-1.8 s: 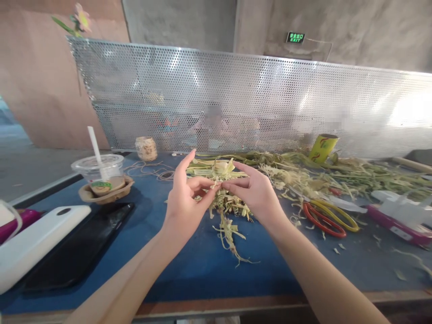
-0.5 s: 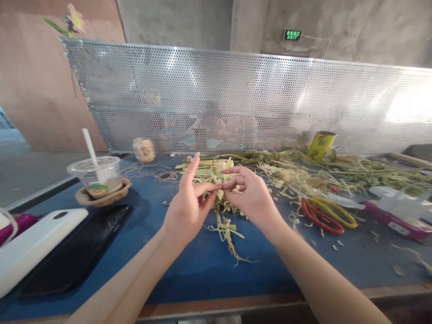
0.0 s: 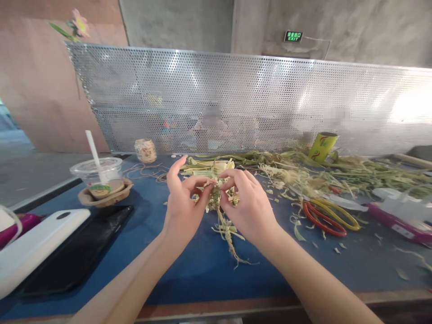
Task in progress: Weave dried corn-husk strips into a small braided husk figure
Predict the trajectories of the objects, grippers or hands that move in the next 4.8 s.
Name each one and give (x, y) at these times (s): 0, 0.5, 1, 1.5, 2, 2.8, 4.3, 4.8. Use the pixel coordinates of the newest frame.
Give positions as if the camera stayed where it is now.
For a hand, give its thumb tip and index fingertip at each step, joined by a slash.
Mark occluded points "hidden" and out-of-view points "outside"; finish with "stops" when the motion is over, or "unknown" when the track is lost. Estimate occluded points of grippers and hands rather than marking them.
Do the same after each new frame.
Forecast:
small braided corn-husk figure: (217, 192) (220, 186) (215, 185) (221, 194) (223, 203) (227, 206) (224, 189) (221, 192)
left hand: (212, 187)/(188, 158) (212, 190)/(196, 167) (216, 188)/(154, 153) (218, 191)/(172, 154) (223, 194)/(184, 156) (224, 195)/(186, 155) (220, 188)/(183, 153) (217, 186)/(185, 151)
right hand: (229, 192)/(219, 180) (233, 188)/(227, 176) (227, 191)/(219, 177) (229, 195)/(221, 181) (230, 205)/(218, 189) (222, 199)/(214, 205) (223, 192)/(231, 200) (222, 195)/(229, 200)

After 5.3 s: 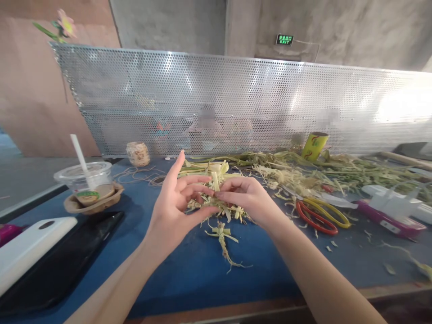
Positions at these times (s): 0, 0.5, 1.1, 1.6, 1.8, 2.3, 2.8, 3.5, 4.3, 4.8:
small braided corn-husk figure: (216, 192) (212, 197) (215, 199) (209, 204) (211, 201) (212, 205) (215, 217) (203, 200) stops
left hand: (218, 204)/(180, 151) (208, 196)/(175, 154) (211, 199)/(174, 157) (205, 194)/(136, 155) (211, 198)/(147, 154) (208, 187)/(184, 168) (221, 207)/(191, 166) (205, 185)/(164, 160) (202, 187)/(162, 162) (201, 186)/(158, 158)
right hand: (215, 195)/(221, 201) (214, 197)/(216, 202) (214, 196)/(214, 199) (211, 195)/(214, 198) (208, 201)/(215, 205) (209, 201)/(218, 202) (212, 209)/(216, 211) (208, 194)/(205, 197) (202, 206)/(207, 196) (213, 198)/(210, 202)

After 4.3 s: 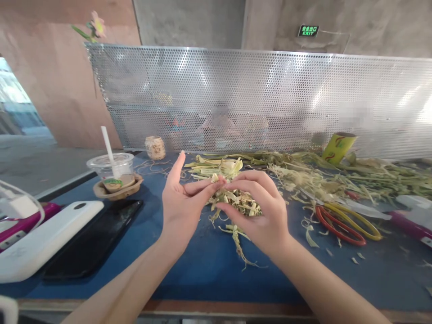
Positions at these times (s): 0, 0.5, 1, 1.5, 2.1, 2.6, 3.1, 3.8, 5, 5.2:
small braided corn-husk figure: (219, 192) (221, 193) (227, 192) (227, 197) stops
left hand: (221, 181)/(181, 154) (221, 180)/(178, 150) (226, 184)/(185, 152) (226, 185)/(188, 163) (228, 184)/(191, 168) (226, 183)/(188, 167) (224, 183)/(185, 166) stops
right hand: (222, 200)/(226, 190) (232, 193)/(230, 197) (235, 185)/(238, 186) (238, 189)/(233, 189) (237, 192)/(229, 197) (239, 196)/(226, 195) (238, 195)/(227, 191) (236, 192)/(230, 196) (240, 188)/(233, 192) (239, 189)/(232, 195)

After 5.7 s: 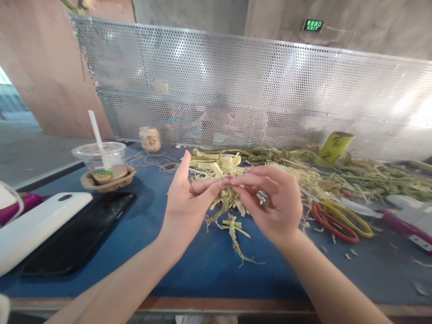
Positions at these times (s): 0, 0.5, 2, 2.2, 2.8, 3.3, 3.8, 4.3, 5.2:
small braided corn-husk figure: (226, 193) (227, 198) (229, 196) (230, 194) (233, 192) (234, 209) (232, 208) (234, 215) (227, 203)
left hand: (226, 179)/(184, 155) (230, 183)/(189, 157) (236, 181)/(176, 139) (234, 182)/(174, 138) (226, 182)/(176, 135) (237, 191)/(189, 139) (234, 190)/(191, 136) (247, 196)/(203, 139) (240, 189)/(194, 136)
right hand: (239, 188)/(244, 178) (243, 194)/(245, 175) (235, 193)/(235, 194) (235, 189)/(234, 188) (248, 187)/(251, 187) (247, 185)/(230, 179) (241, 205)/(237, 201) (236, 208)/(237, 213) (241, 194)/(233, 198)

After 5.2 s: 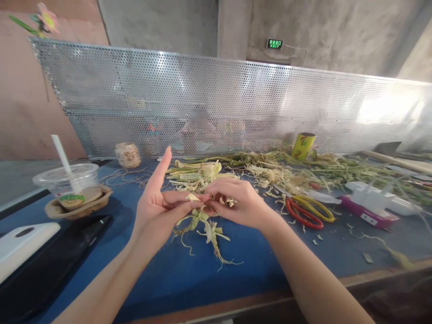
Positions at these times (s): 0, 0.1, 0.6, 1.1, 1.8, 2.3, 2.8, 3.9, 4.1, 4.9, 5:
small braided corn-husk figure: (198, 212) (201, 212) (192, 201) (193, 200) (196, 202) (194, 200) (196, 202) (198, 202) (200, 202) (204, 204) (204, 208)
left hand: (207, 199)/(165, 154) (206, 197)/(166, 154) (196, 190)/(168, 157) (193, 190)/(160, 157) (198, 190)/(168, 162) (195, 189)/(169, 165) (197, 192)/(172, 167) (196, 189)/(171, 165) (197, 187)/(174, 167) (202, 191)/(181, 172) (203, 194)/(183, 174)
right hand: (211, 202)/(204, 207) (215, 199)/(206, 204) (203, 209)/(199, 195) (197, 202)/(200, 194) (211, 187)/(203, 189) (205, 197)/(195, 192) (207, 195)/(194, 192) (207, 193)/(196, 194) (208, 192)/(198, 193) (214, 199)/(210, 191) (217, 202)/(208, 191)

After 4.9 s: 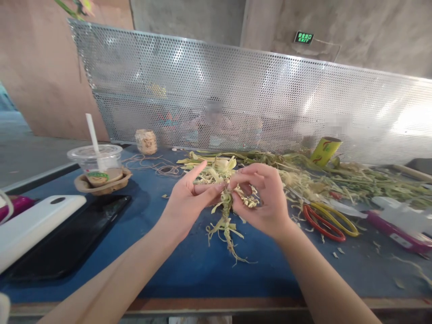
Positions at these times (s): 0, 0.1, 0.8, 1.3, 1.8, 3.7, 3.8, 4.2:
small braided corn-husk figure: (226, 196) (226, 201) (233, 225) (224, 209) (219, 194) (226, 190) (224, 189) (221, 189)
left hand: (227, 183)/(201, 162) (228, 186)/(203, 164) (239, 207)/(243, 197) (230, 192)/(204, 165) (222, 183)/(189, 150) unknown
right hand: (238, 192)/(239, 184) (241, 196)/(238, 183) (244, 221)/(227, 175) (230, 209)/(227, 173) (231, 195)/(232, 165) (236, 195)/(233, 155) (234, 195)/(236, 154) (232, 191)/(237, 156)

